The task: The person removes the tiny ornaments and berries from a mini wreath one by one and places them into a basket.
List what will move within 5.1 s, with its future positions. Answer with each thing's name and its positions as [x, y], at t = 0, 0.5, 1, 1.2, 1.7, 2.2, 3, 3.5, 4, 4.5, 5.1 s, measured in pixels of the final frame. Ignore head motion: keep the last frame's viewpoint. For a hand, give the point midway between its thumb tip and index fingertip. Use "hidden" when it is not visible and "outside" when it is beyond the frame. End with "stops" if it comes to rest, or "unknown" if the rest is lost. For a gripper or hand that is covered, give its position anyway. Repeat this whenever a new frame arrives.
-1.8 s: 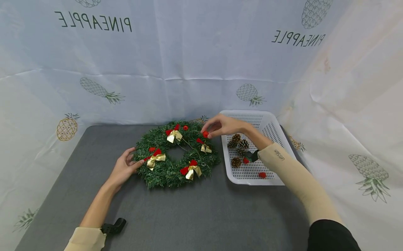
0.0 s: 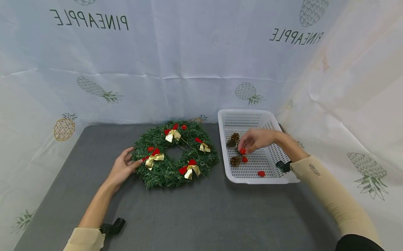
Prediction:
small red berry: [242, 151] [244, 158] [247, 162] [248, 176] stops
right hand: [244, 153] [246, 160] [248, 165] [248, 167] [246, 162] [242, 152] [226, 137] [209, 129] [190, 122] [183, 121] [182, 126]

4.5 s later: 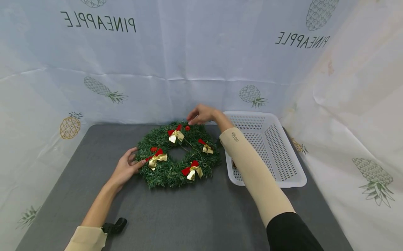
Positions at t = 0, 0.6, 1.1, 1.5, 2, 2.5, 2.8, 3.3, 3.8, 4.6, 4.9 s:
small red berry: [188, 128] [187, 128] [187, 128] [186, 125] [184, 120] [190, 117] [197, 117] [215, 119] [230, 126] [238, 146] [237, 151]
right hand: [187, 122] [186, 127] [186, 129] [185, 125] [182, 122] [189, 118] [197, 118] [215, 120] [231, 127] [238, 148] [237, 153]

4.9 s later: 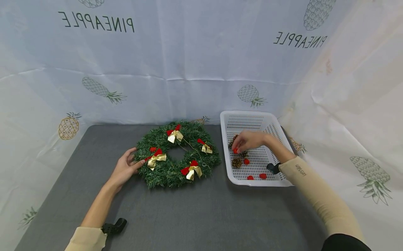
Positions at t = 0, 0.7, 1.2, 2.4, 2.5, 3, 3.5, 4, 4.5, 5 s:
small red berry: [236, 151] [234, 153] [232, 160] stops
right hand: [236, 152] [235, 155] [235, 154] [219, 138] [217, 138] [203, 131] [188, 130] [167, 131] [153, 132] [151, 140]

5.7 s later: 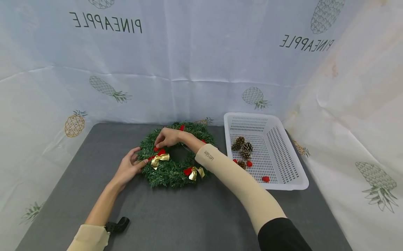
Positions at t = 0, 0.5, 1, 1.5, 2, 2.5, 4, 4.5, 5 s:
small red berry: [156, 149] [155, 150] [156, 151] [157, 149] [157, 144] [159, 138] [198, 126] [222, 129] [241, 141]
right hand: [153, 148] [153, 149] [153, 151] [154, 149] [155, 144] [157, 139] [197, 126] [223, 129] [242, 142]

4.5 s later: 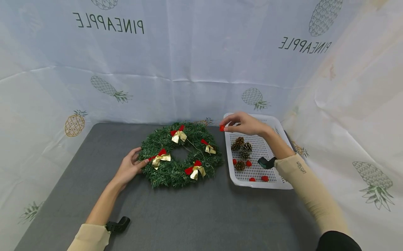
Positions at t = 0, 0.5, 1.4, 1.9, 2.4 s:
small red berry: [222, 128] [241, 141] [249, 161] [257, 174] [257, 174]
right hand: [223, 129] [242, 142] [249, 162] [249, 164] [245, 156]

